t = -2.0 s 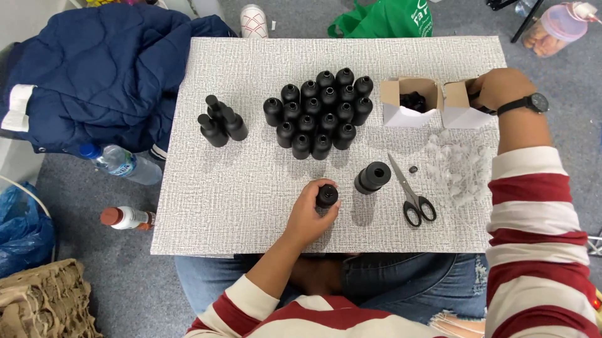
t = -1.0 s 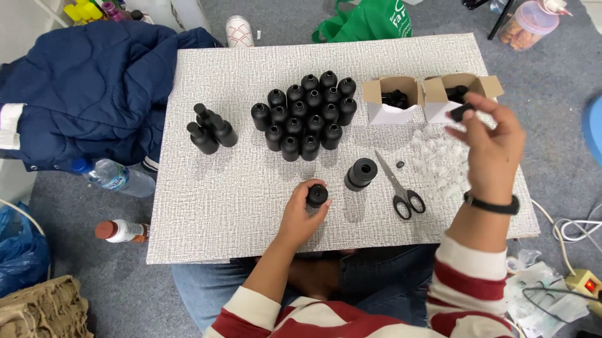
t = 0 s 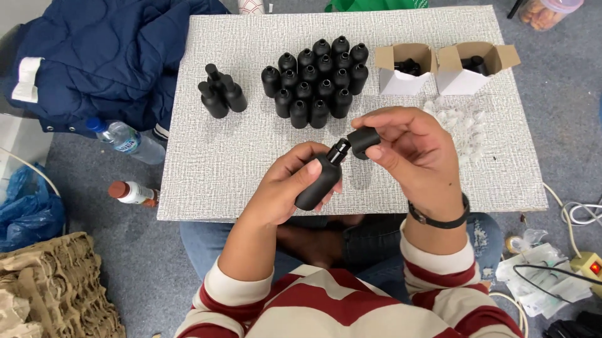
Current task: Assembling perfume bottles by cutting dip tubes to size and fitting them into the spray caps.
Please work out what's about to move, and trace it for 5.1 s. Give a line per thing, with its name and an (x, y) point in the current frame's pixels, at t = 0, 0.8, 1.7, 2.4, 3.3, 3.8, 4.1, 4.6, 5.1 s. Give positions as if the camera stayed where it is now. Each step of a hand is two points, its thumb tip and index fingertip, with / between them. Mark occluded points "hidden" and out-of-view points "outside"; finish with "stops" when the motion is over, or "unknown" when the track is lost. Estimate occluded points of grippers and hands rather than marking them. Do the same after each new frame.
black spray bottle: (318, 182) (318, 196) (306, 169) (314, 159) (321, 156) (332, 158) (369, 178) (360, 187) (369, 197)
black bottle cap: (363, 141) (355, 162) (355, 168) (359, 153) (361, 154) (370, 150) (385, 145) (382, 154) (398, 175)
left hand: (315, 163)/(334, 159) (323, 171)/(338, 177) (312, 169)/(314, 153) (326, 159)/(321, 148) (335, 155)/(324, 151) (344, 157)/(334, 156) (364, 178)/(374, 197) (355, 167)/(365, 197) (366, 177)/(368, 210)
right hand: (371, 148)/(371, 123) (366, 164)/(360, 146) (356, 178)/(360, 163) (361, 159)/(362, 140) (363, 160)/(365, 146) (371, 157)/(372, 139) (402, 141)/(370, 125) (408, 137)/(373, 150) (405, 153)/(400, 174)

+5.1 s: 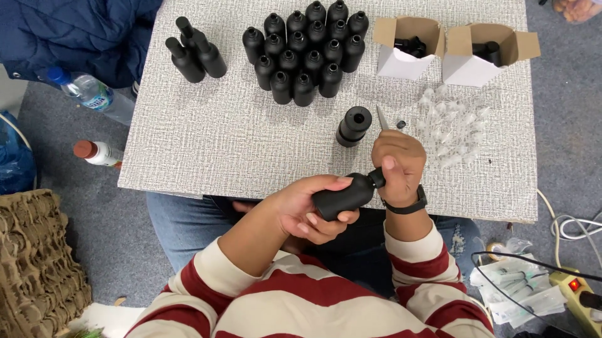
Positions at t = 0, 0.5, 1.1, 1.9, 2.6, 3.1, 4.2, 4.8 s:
black spray bottle: (343, 196) (340, 188) (327, 177) (328, 119) (336, 142) (350, 167) (350, 151) (322, 192)
black bottle cap: (377, 177) (373, 174) (353, 165) hidden hidden hidden hidden (354, 182)
left hand: (344, 173)/(340, 210) (353, 186)/(333, 214) (340, 190)/(323, 191) (325, 89)/(339, 77) (322, 89)/(342, 105) (334, 125)/(346, 150) (368, 141)/(368, 126) (330, 170)/(336, 205)
right hand: (387, 153)/(381, 176) (385, 144)/(375, 173) (361, 133)/(361, 169) (330, 153)/(323, 150) (382, 146)/(346, 162) (392, 148)/(373, 181) (370, 134)/(365, 171) (371, 152)/(360, 181)

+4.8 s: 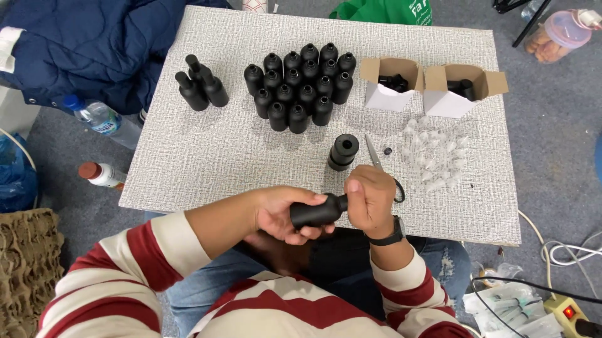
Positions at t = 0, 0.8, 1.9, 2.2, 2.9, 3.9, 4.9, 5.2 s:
black spray bottle: (315, 212) (318, 198) (324, 222) (321, 223) (321, 213) (336, 182) (328, 180) (332, 169)
black bottle cap: (343, 202) (348, 194) (351, 206) (349, 207) (336, 201) (329, 147) (322, 144) (316, 139)
left hand: (322, 192)/(328, 225) (335, 210)/(320, 216) (321, 200)/(338, 235) (334, 214)/(334, 235) (332, 230)/(320, 224) (326, 141)/(345, 135) (314, 137)/(343, 133) (319, 137)/(336, 130)
right hand: (357, 174)/(349, 201) (361, 165)/(348, 194) (361, 176)/(350, 203) (359, 182)/(351, 206) (335, 171)/(344, 202) (352, 195)/(327, 176) (351, 176)/(315, 174) (324, 176)/(337, 153)

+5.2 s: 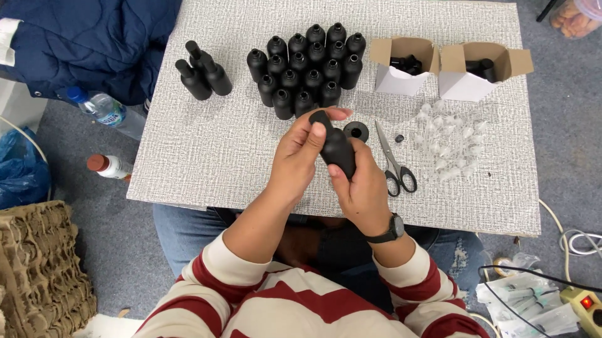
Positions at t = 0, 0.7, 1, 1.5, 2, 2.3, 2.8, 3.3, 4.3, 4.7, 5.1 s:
black spray bottle: (339, 154) (337, 156) (338, 159) (332, 161) (349, 145) (357, 147) (358, 165) (375, 164) (363, 156) (366, 169) (366, 175)
black bottle cap: (321, 123) (319, 125) (323, 125) (318, 126) (315, 129) (319, 139) (319, 169) (360, 201) (345, 178) (348, 199) (346, 203)
left hand: (324, 121)/(343, 113) (320, 121)/(331, 115) (324, 123)/(335, 117) (319, 127)/(334, 113) (321, 143)/(319, 123) (321, 145)/(324, 133) (312, 152)/(316, 182) (348, 189)/(365, 211) (346, 178)/(344, 194) (338, 184)/(344, 206) (339, 191)/(346, 215)
right hand: (331, 163)/(345, 137) (340, 164)/(340, 143) (358, 157)/(334, 151) (357, 154)/(320, 161) (334, 156)/(358, 127) (362, 146)/(356, 144) (360, 195)/(374, 129) (416, 137)/(369, 125) (391, 140)/(372, 128) (391, 142)/(373, 143) (388, 144)/(370, 158)

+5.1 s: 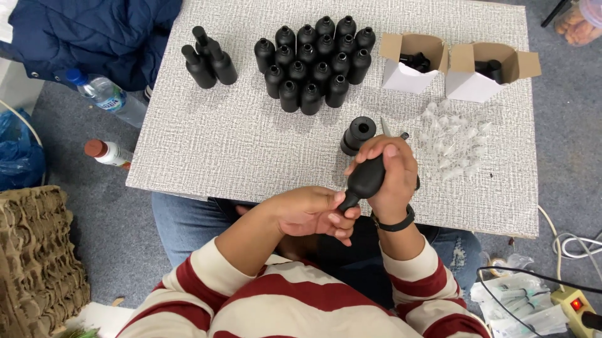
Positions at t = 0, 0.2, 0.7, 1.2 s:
black spray bottle: (369, 175) (363, 174) (362, 147) (362, 147)
black bottle cap: (347, 202) (342, 197) (327, 144) (322, 133)
left hand: (341, 189)/(347, 214) (343, 190)/(346, 210) (324, 137)/(326, 146) (321, 140)/(325, 122)
right hand: (393, 145)/(374, 158) (383, 143)/(364, 158) (366, 151)/(363, 121) (401, 145)/(372, 125)

